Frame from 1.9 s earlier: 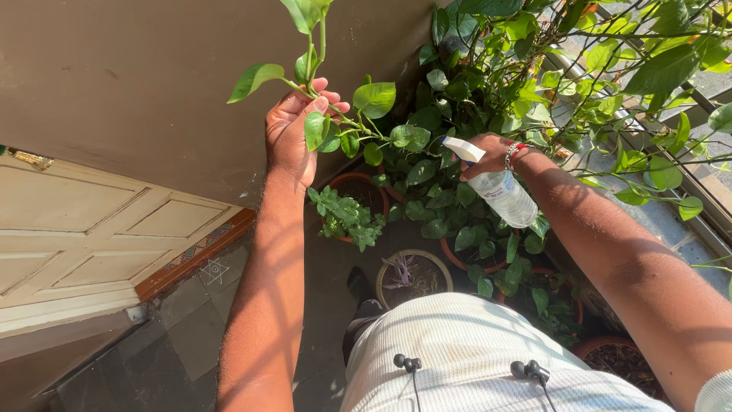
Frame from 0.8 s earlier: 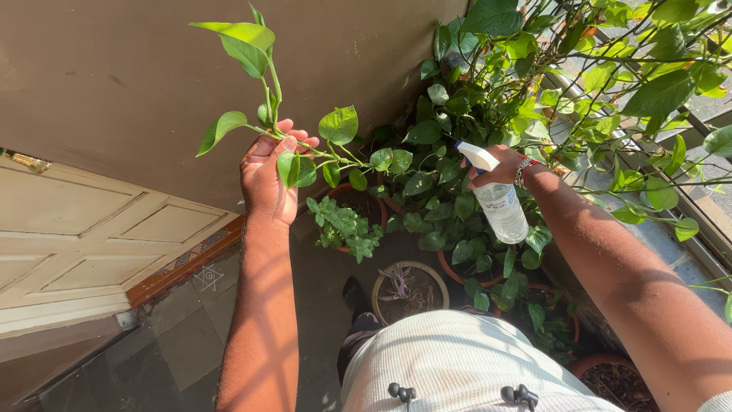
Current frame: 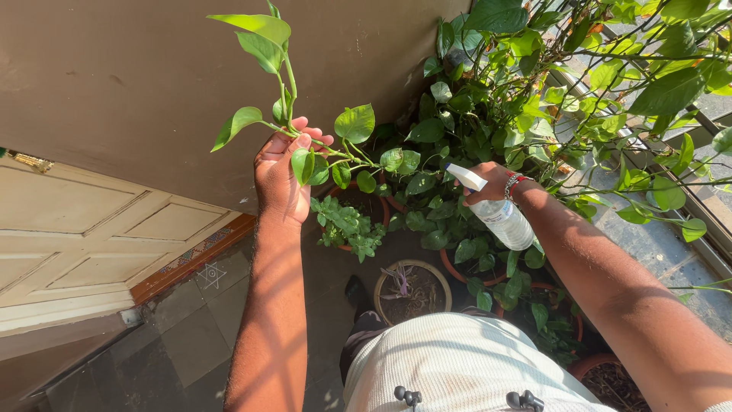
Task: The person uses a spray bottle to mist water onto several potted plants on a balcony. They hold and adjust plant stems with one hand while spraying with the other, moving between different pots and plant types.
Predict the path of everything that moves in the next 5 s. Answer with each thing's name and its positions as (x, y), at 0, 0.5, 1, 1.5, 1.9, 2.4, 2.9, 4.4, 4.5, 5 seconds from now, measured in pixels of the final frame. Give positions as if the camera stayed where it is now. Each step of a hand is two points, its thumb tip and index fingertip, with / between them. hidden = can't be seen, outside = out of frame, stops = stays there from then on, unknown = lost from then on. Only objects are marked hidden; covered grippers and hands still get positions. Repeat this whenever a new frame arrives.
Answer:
clear spray bottle with white trigger head: (495, 209) (467, 200) (500, 173) (506, 170) (497, 153) (512, 181) (520, 207) (473, 193) (468, 196) (493, 200)
pothos vine stem with green leaves: (300, 137) (302, 138) (293, 147) (299, 153) (297, 158) (298, 151) (296, 140) (337, 120) (345, 115) (376, 96)
left hand: (305, 136)/(305, 122) (307, 138)/(306, 124) (298, 145)/(298, 131) (302, 150)/(300, 138) (300, 155)/(298, 143) (300, 150)/(297, 138) (298, 138)/(295, 126) (343, 118)/(340, 103) (351, 116)/(348, 98) (387, 97)/(383, 88)
right hand: (466, 205)/(458, 188) (442, 194)/(434, 175) (477, 161)/(475, 141) (482, 157)/(481, 137) (473, 139)/(472, 120) (491, 175)/(486, 154) (494, 202)/(489, 180) (449, 192)/(442, 167) (442, 196)/(432, 168) (465, 185)/(466, 164)

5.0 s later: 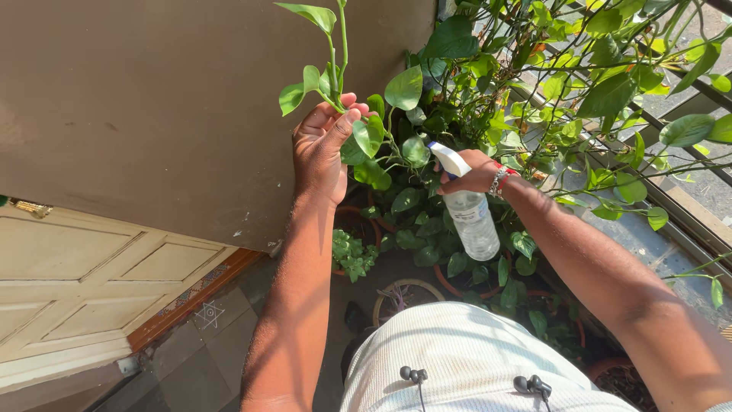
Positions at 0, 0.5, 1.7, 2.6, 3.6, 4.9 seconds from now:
clear spray bottle with white trigger head: (467, 206) (505, 196) (506, 198) (497, 201) (539, 220) (597, 205)
pothos vine stem with green leaves: (344, 112) (392, 112) (405, 107) (433, 96) (518, 85) (516, 95)
left hand: (354, 113)/(350, 106) (402, 118)/(404, 105) (414, 111)/(415, 96) (441, 102)/(444, 87) (526, 95)/(518, 83) (512, 114)/(506, 99)
right hand: (439, 194)/(438, 175) (479, 197)/(465, 178) (478, 193)/(468, 173) (474, 196)/(472, 181) (518, 220)/(515, 197) (571, 184)/(563, 163)

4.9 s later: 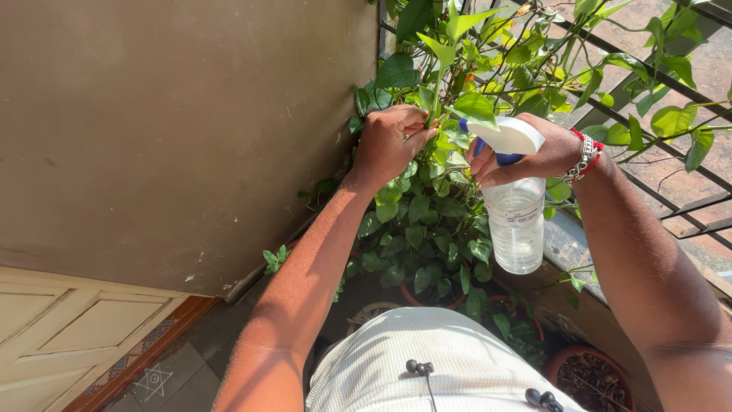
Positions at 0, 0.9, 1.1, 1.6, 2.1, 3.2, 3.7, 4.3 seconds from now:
clear spray bottle with white trigger head: (512, 200) (461, 222) (453, 219) (434, 218) (423, 214) (448, 196) (450, 194) (447, 205)
pothos vine stem with green leaves: (432, 118) (375, 170) (368, 173) (332, 184) (305, 209) (341, 179) (358, 170) (347, 187)
left hand: (432, 133)/(425, 121) (374, 181)/(371, 177) (366, 182)/(363, 178) (337, 193)/(331, 191) (300, 209)/(297, 206) (342, 183)/(342, 179) (358, 177)/(354, 178) (343, 188)/(345, 179)
right hand: (489, 185)/(480, 169) (439, 219)/(436, 206) (430, 223)/(428, 211) (410, 224)/(404, 212) (402, 225)/(396, 216) (424, 207)/(406, 192) (427, 202)/(411, 187) (425, 205)/(422, 197)

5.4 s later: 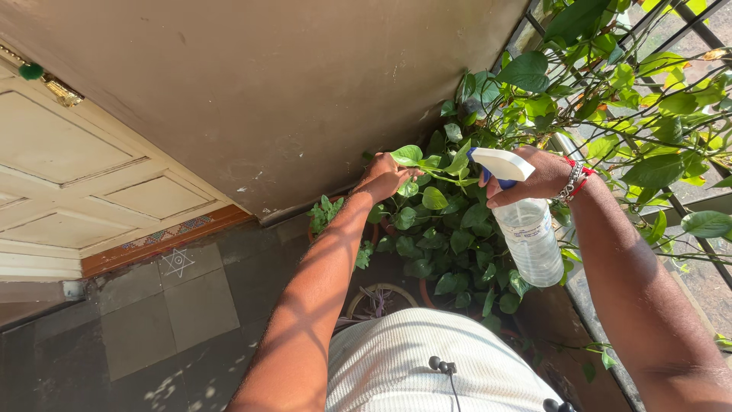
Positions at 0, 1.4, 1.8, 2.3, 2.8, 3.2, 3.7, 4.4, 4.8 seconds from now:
clear spray bottle with white trigger head: (520, 220) (536, 224) (533, 218) (539, 217) (564, 222) (591, 261) (588, 286) (590, 290) (585, 293)
pothos vine stem with green leaves: (416, 169) (429, 163) (459, 173) (463, 166) (498, 84) (537, 80) outside (724, 42) outside
left hand: (414, 170)/(417, 170) (428, 166)/(429, 163) (455, 177)/(458, 169) (459, 172)/(460, 160) (495, 90)/(499, 87) (534, 84)/(527, 88) outside outside/(730, 54) outside/(716, 57)
right hand: (492, 206)/(489, 194) (512, 216)/(508, 205) (503, 214)/(500, 200) (507, 210)/(509, 197) (553, 217)/(555, 199) (577, 248)/(583, 232) (575, 266)/(589, 255) (573, 270)/(579, 246) (565, 279)/(565, 259)

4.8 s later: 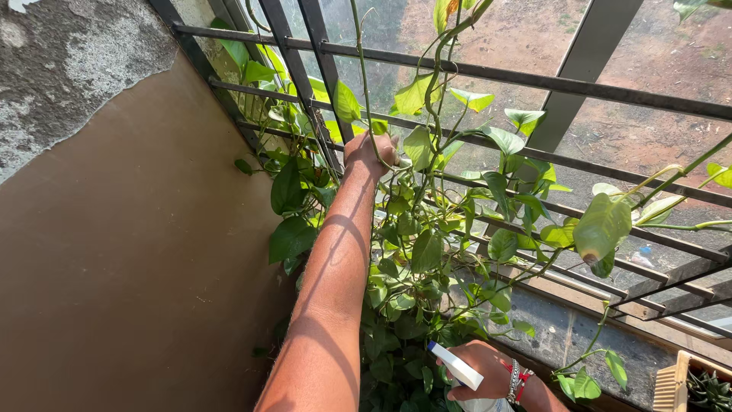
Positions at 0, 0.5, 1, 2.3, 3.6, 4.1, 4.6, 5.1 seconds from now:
clear spray bottle with white trigger head: (476, 391) (483, 395) (484, 398) (489, 397) (456, 305) (427, 346) outside outside
pothos vine stem with green leaves: (375, 135) (367, 151) (375, 161) (362, 147) hidden hidden hidden hidden
left hand: (395, 139)/(385, 149) (376, 149)/(376, 162) (380, 166)/(378, 179) (363, 150)/(357, 144) outside outside outside outside
right hand: (450, 398)/(440, 367) (455, 401)/(443, 368) (454, 403)/(440, 370) (462, 401)/(459, 377) (433, 286)/(442, 268) (413, 341)/(416, 308) outside (366, 382)/(370, 346)

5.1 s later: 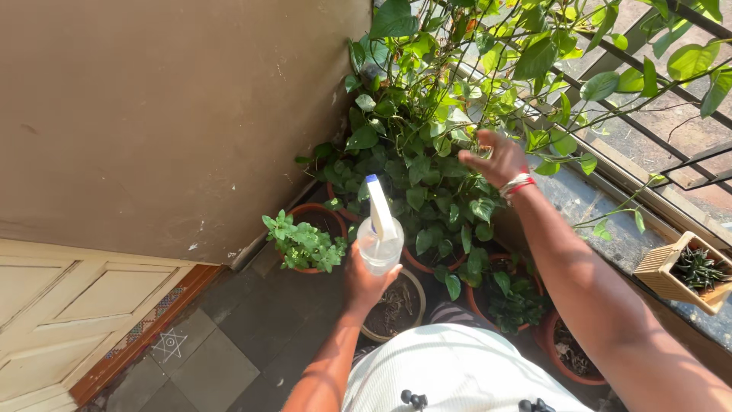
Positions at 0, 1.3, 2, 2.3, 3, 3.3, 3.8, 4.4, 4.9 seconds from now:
clear spray bottle with white trigger head: (380, 237) (485, 134) (517, 78) (518, 63) (511, 58) (512, 57) (516, 56) (526, 58) (567, 48)
left hand: (400, 270)/(369, 238) (498, 171)/(471, 132) (542, 39)/(519, 28) (526, 98)/(511, 70) (527, 84)/(508, 56) (532, 81)/(513, 57) (533, 80)/(516, 57) (540, 90)/(523, 62) (572, 86)/(556, 55)
right hand: (458, 154)/(461, 135) (472, 147)/(507, 95) (511, 64)/(558, 19) (526, 19)/outside (513, 0)/(508, 0) outside/(508, 4) outside (530, 1)/outside outside

